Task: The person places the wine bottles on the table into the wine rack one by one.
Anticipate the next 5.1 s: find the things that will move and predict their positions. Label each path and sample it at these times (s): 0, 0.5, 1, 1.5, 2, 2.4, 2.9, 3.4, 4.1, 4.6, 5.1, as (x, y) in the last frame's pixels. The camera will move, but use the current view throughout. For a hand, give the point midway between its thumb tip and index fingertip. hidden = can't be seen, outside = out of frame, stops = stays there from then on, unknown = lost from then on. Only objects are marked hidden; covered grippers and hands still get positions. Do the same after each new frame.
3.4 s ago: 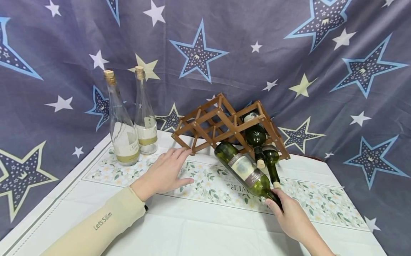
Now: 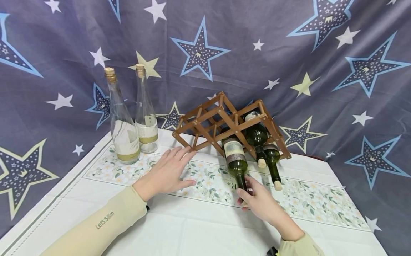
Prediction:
dark green wine bottle: (236, 161) (234, 156) (232, 153) (232, 148) (232, 145) stops
left hand: (192, 165) (192, 166) (192, 166) (192, 166) (192, 166) (193, 166) (191, 163) (190, 160) (184, 152) (172, 136) (156, 123)
right hand: (235, 180) (229, 175) (223, 169) (226, 161) (227, 157) (227, 156) (228, 155) (229, 159) (230, 153) (239, 147) (251, 146)

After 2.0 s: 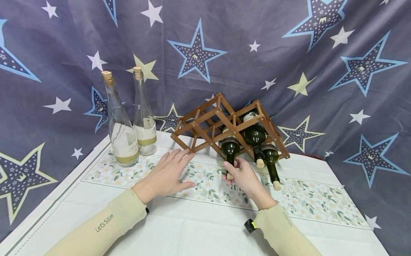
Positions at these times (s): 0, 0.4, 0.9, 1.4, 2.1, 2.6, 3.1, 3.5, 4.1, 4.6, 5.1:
left hand: (191, 167) (191, 167) (190, 164) (189, 161) (183, 154) (170, 138) (153, 124) (138, 117) (119, 116) (120, 120) (120, 123)
right hand: (226, 158) (226, 157) (226, 156) (227, 159) (228, 153) (237, 148) (249, 146) (258, 150) (273, 155) stops

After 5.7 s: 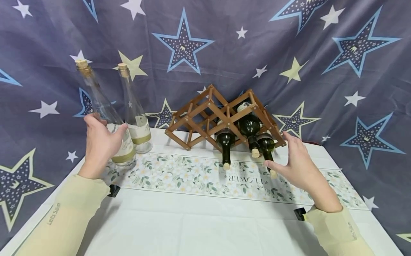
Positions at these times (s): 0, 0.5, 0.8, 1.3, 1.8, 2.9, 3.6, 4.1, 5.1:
clear corked glass bottle: (110, 119) (120, 118) (124, 120) (133, 127) (149, 133) (170, 145) (177, 148) (181, 147) (195, 140)
left hand: (108, 118) (119, 117) (127, 118) (136, 121) (149, 128) (167, 138) (172, 142) (173, 140) (172, 146)
right hand: (268, 145) (267, 143) (264, 144) (256, 145) (243, 148) (205, 160) (204, 161) (207, 159) (223, 149)

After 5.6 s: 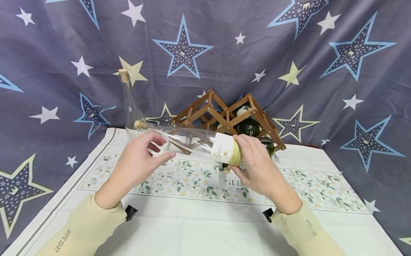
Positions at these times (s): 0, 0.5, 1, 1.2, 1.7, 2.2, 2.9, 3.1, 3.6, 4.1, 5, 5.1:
clear corked glass bottle: (198, 143) (197, 146) (192, 152) (190, 155) (191, 156) (189, 155) (172, 155) (168, 157) (163, 157) stops
left hand: (166, 148) (172, 145) (175, 150) (176, 152) (177, 155) (175, 154) (159, 157) (156, 160) (150, 162) (148, 163) stops
right hand: (226, 152) (224, 154) (220, 158) (219, 160) (219, 159) (221, 156) unknown

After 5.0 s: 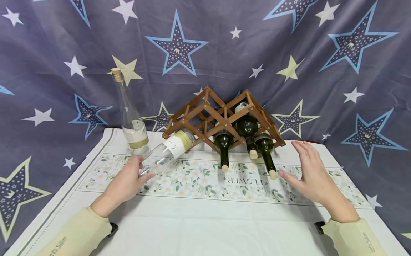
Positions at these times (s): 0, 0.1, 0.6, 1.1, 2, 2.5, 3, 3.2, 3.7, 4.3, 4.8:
clear corked glass bottle: (157, 158) (159, 159) (165, 161) (168, 161) (179, 150) (182, 143) (184, 141) stops
left hand: (144, 165) (145, 165) (150, 170) (154, 170) (167, 160) (171, 154) (173, 149) (174, 148) (176, 145) stops
right hand: (280, 156) (280, 156) (279, 157) (277, 158) (278, 159) (278, 161) (278, 165) (278, 166) stops

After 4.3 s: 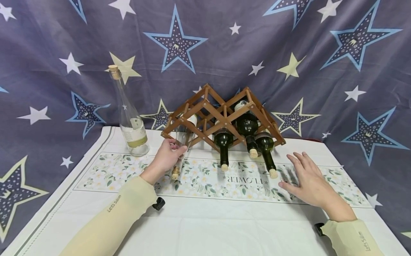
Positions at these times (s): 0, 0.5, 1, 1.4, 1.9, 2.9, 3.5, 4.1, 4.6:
left hand: (176, 143) (175, 142) (169, 140) (157, 131) (134, 123) (127, 121) (126, 122) (124, 120) (124, 117)

